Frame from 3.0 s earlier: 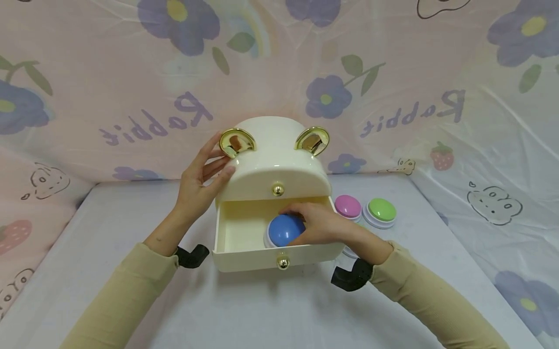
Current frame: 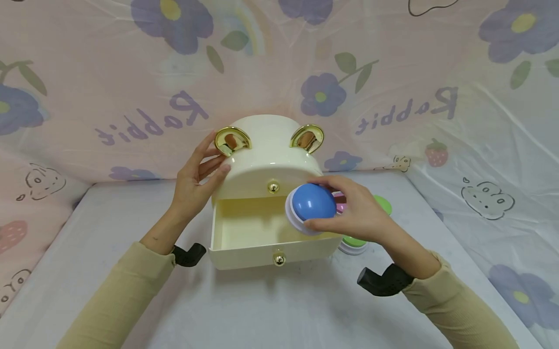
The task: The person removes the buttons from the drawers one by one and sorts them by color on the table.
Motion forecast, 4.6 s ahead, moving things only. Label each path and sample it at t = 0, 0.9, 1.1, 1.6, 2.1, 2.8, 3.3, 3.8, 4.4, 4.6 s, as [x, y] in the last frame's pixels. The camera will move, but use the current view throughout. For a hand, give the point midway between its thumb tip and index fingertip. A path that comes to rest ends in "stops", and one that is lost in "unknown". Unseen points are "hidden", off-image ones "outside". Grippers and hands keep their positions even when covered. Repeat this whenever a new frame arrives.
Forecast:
blue button with white base: [311, 207] [341, 199] [347, 200] [354, 202] [361, 207] [368, 217] [375, 223] [381, 226] [391, 231] [393, 234]
right hand: [311, 204] [341, 194] [347, 195] [355, 198] [361, 202] [368, 213] [376, 220] [383, 223] [394, 228] [395, 231]

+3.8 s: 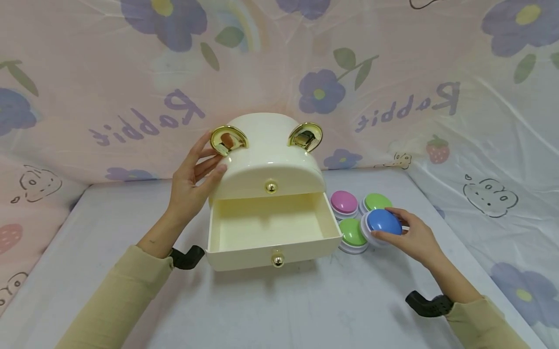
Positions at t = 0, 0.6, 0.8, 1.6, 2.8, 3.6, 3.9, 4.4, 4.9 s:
blue button with white base: [382, 226] [392, 231] [394, 233] [393, 238] stops
right hand: [384, 222] [395, 227] [396, 230] [397, 236] [379, 221] [367, 233] [362, 243] [347, 254] [335, 260]

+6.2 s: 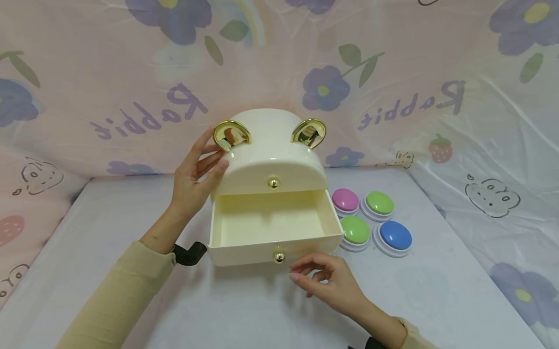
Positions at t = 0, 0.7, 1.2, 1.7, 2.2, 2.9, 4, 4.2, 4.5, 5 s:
cream rectangular drawer with gold knob: [275, 232] [275, 232] [275, 232] [275, 232] [274, 229] [272, 221] [271, 211] [271, 209] stops
right hand: [295, 276] [282, 273] [280, 266] [284, 263] [283, 260] [280, 243] [274, 220] [274, 217] [274, 213] [275, 212]

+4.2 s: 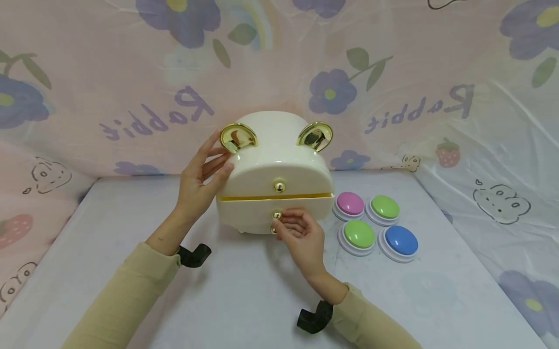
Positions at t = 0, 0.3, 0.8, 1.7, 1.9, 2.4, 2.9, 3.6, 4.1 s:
right hand: [279, 220] [279, 216] [279, 215] [286, 234] [284, 234] [278, 234] [277, 233] [278, 239] [279, 249]

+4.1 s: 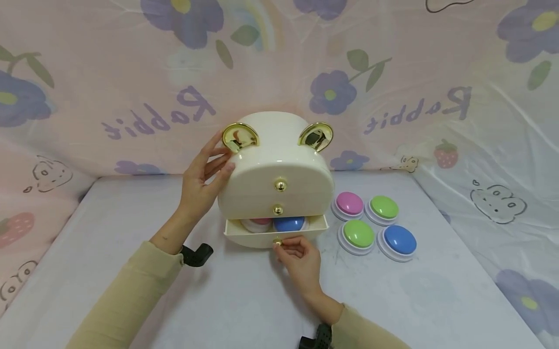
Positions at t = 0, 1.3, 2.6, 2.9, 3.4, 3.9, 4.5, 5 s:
cream curved drawer with gold knob: [276, 233] [279, 250] stops
blue button with white base: [289, 224] [289, 224] [289, 224] [289, 224] [289, 224] [289, 224] [293, 246] [291, 245]
right hand: [280, 248] [283, 276] [288, 274] [292, 260] [293, 238] [293, 231] [285, 239] [286, 246]

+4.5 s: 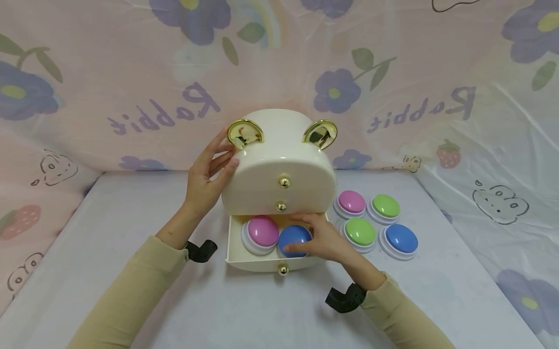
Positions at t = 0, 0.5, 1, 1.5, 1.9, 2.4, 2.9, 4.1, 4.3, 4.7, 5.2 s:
blue button with white base: [295, 242] [294, 242] [293, 242] [291, 242] [293, 239] [293, 236] [298, 237] [346, 240] [354, 242] [365, 248] [366, 257]
right hand: [288, 235] [289, 243] [287, 243] [288, 244] [287, 238] [293, 231] [296, 234] [345, 234] [353, 236] [365, 241] [368, 251]

